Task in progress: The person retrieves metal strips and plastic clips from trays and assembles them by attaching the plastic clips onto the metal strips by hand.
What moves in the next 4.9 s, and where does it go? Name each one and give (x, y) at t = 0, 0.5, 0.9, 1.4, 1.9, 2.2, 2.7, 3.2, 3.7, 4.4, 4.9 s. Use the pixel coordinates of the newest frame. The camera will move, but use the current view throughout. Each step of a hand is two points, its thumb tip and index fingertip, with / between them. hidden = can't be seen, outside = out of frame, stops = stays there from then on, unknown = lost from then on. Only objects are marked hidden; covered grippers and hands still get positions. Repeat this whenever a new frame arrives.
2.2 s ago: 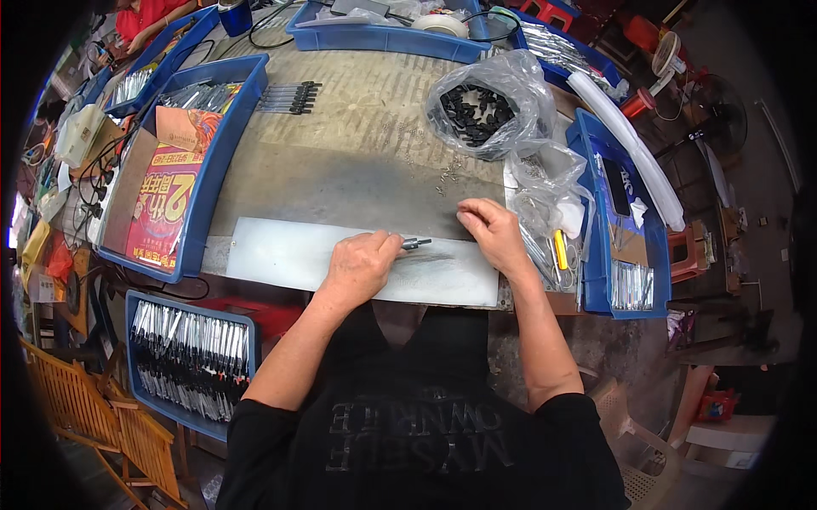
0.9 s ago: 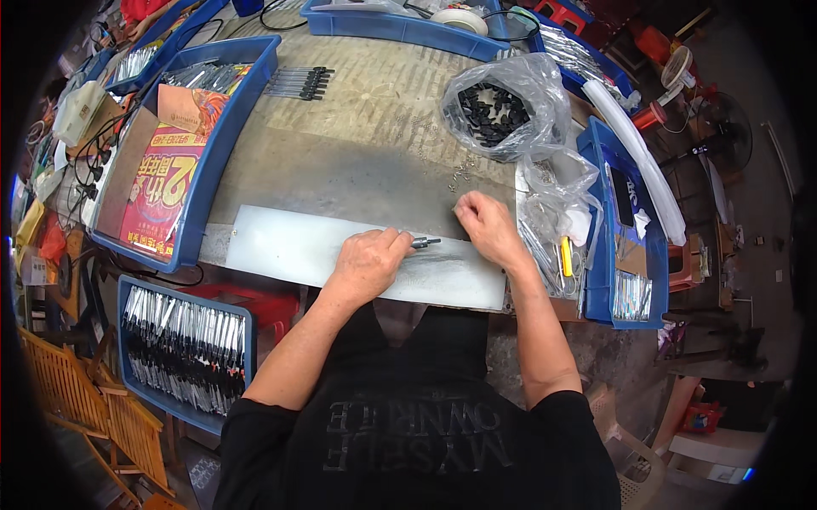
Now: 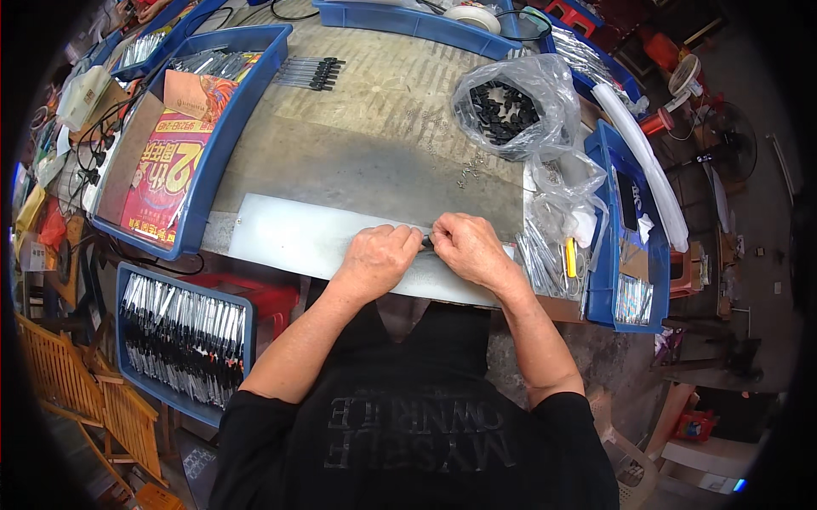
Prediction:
metal strip pair with black plastic head: (424, 241) (425, 239) (424, 239) (425, 238) (425, 239) (425, 239) (424, 240) (424, 239) (420, 240) (332, 140) (313, 110)
left hand: (412, 247)/(408, 245) (416, 245)/(409, 241) (416, 245)/(410, 237) (417, 244)/(411, 236) (419, 247)/(410, 240) (416, 246)/(410, 241) (413, 244)/(409, 243) (418, 246)/(411, 239) (416, 244)/(406, 243) (329, 149)/(326, 138) (304, 112)/(306, 110)
right hand: (439, 233)/(443, 233) (462, 211)/(463, 210) (474, 182)/(475, 180) (477, 179)/(478, 182) (441, 240)/(445, 238) (439, 239)/(445, 239) (438, 238)/(451, 234) (443, 234)/(454, 234) (431, 237)/(436, 234) (438, 245)/(443, 233) (441, 245)/(443, 239)

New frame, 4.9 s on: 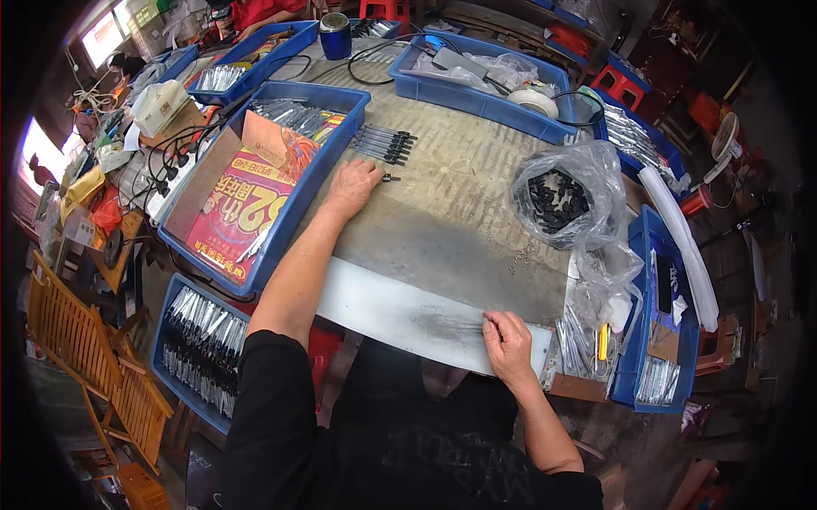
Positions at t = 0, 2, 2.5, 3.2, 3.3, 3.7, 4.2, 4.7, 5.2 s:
metal strip pair with black plastic head: (384, 178) (381, 162) stops
silver metal strip: hidden hidden hidden hidden (268, 190) (415, 306) (452, 339) (433, 337) (437, 341)
left hand: (376, 180)/(377, 177) (387, 194)/(395, 182) (257, 201)/(255, 190) (254, 198)/(255, 192) (274, 195)/(278, 186) (419, 289)/(418, 284) (460, 334)/(460, 330) (436, 322)/(433, 321) (440, 327)/(435, 327)
right hand: (487, 323)/(489, 317) (489, 322)/(490, 318) (491, 318)/(492, 314) (489, 320)/(491, 316) (491, 319)/(492, 316) (462, 337)/(462, 332) (451, 370)/(458, 370) (582, 347)/(586, 342) (582, 355)/(585, 355)

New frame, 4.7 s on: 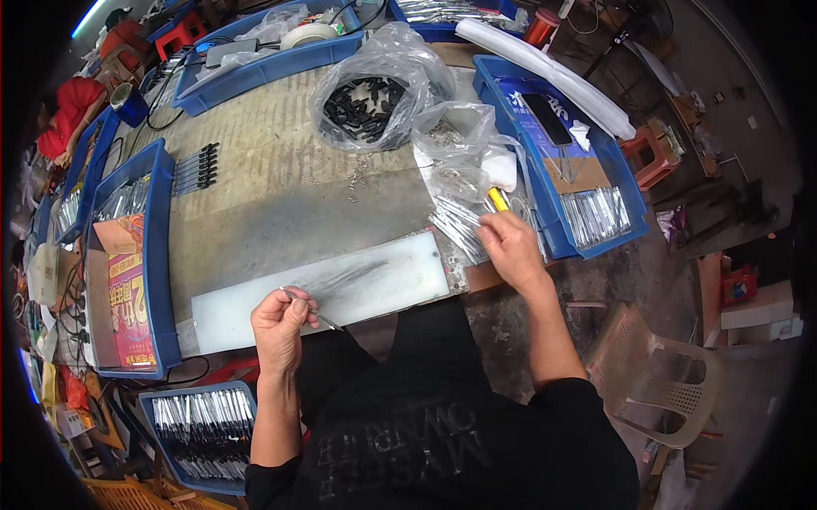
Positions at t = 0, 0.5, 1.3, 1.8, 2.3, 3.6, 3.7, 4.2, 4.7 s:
silver metal strip: (311, 312) (320, 313) (325, 313) (343, 312) (378, 319) (370, 308) stops
silver metal strip: hidden hidden (494, 225) (485, 237) (395, 312) (375, 306) (375, 307) (374, 306) (372, 301)
left hand: (303, 299)/(302, 298) (312, 299)/(311, 302) (319, 301)/(319, 302) (337, 299)/(337, 298) (367, 297)/(371, 283) (373, 300)/(376, 296) stops
right hand: (482, 229)/(484, 222) (495, 235)/(499, 233) (496, 236)/(503, 235) (483, 243)/(485, 242) (398, 303)/(394, 302) (380, 313)/(379, 311) (381, 314)/(380, 312) (376, 312)/(379, 313) (375, 310)/(376, 309)

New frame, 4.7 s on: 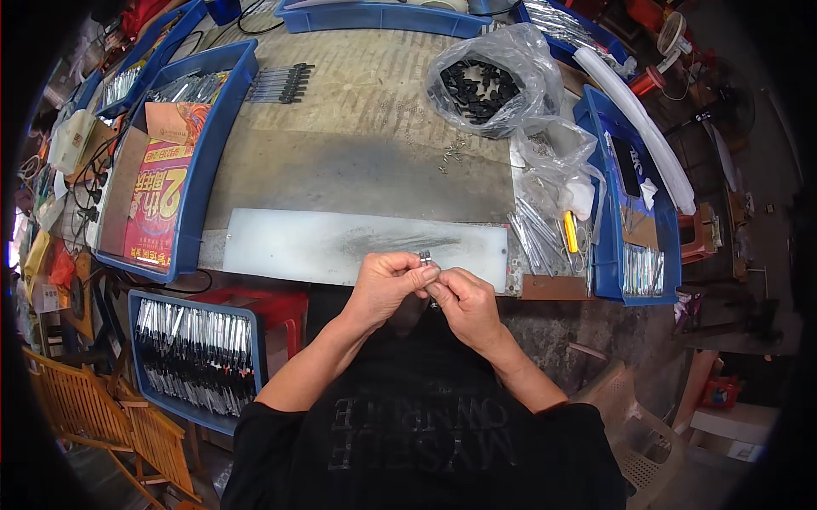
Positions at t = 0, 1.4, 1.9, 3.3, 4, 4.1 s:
silver metal strip: (425, 274) (425, 244) (417, 236) (426, 255) (422, 272) (422, 271)
silver metal strip: (430, 273) (426, 240) (418, 232) (426, 251) (422, 268) (422, 268)
black plastic clip: hidden hidden hidden (456, 242) (438, 268) (438, 269)
left hand: (434, 269)/(432, 275) (424, 246)/(422, 240) (414, 238)/(409, 234) (423, 257)/(416, 251) (421, 276)/(420, 265) (420, 278)/(419, 265)
right hand: (431, 283)/(431, 282) (436, 231)/(441, 241) (459, 101)/(460, 101) (469, 223)/(469, 233) (450, 251)/(452, 262) (450, 252)/(451, 264)

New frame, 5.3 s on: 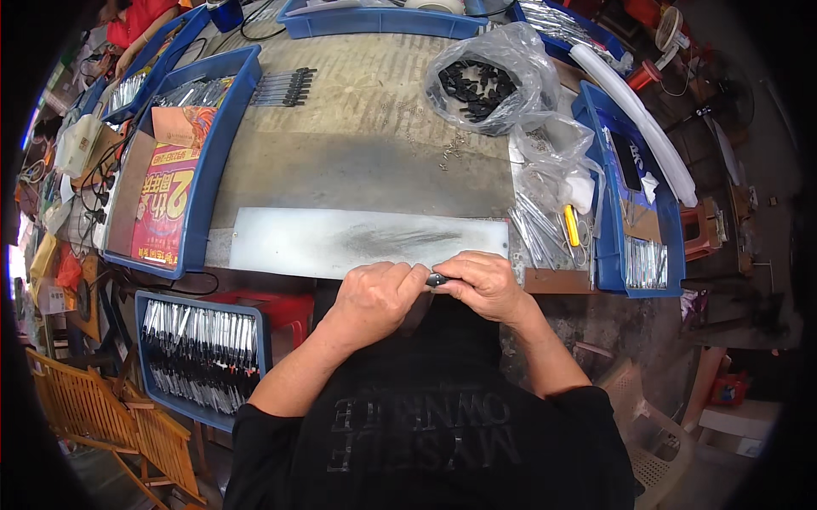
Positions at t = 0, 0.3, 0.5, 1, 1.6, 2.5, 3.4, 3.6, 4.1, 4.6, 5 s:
silver metal strip: (425, 279) (425, 283) (426, 280) (429, 278) (429, 276) (428, 269) (412, 237) stops
silver metal strip: (425, 277) (425, 280) (426, 276) (429, 274) (429, 273) (428, 267) (412, 233) stops
black plastic clip: (435, 279) (437, 283) (439, 279) (443, 275) (443, 275) (440, 268) (425, 233) stops
right hand: (440, 286)/(438, 268) (442, 293)/(444, 276) (443, 288)/(448, 271) (448, 288)/(453, 270) (449, 283)/(450, 264) (445, 274)/(444, 258) (470, 225)/(466, 213) (468, 192)/(466, 186) (454, 167)/(456, 165) (456, 163)/(459, 163) (435, 215)/(440, 215)

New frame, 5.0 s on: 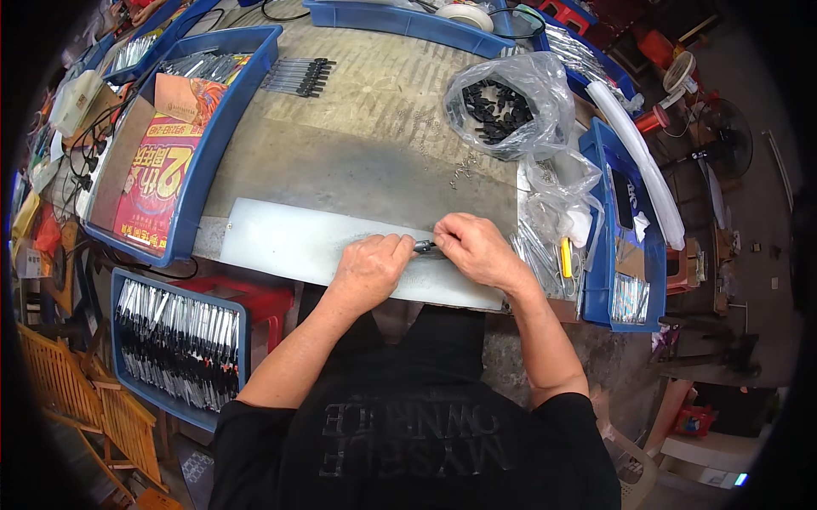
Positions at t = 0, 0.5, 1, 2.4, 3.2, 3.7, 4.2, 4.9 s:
right hand: (440, 232)/(444, 232) (434, 238)/(436, 239) (434, 241)/(437, 241) (461, 177)/(464, 179) (432, 248)/(439, 246) (432, 246)/(443, 236) (424, 244)/(422, 238) (431, 242)/(430, 246)

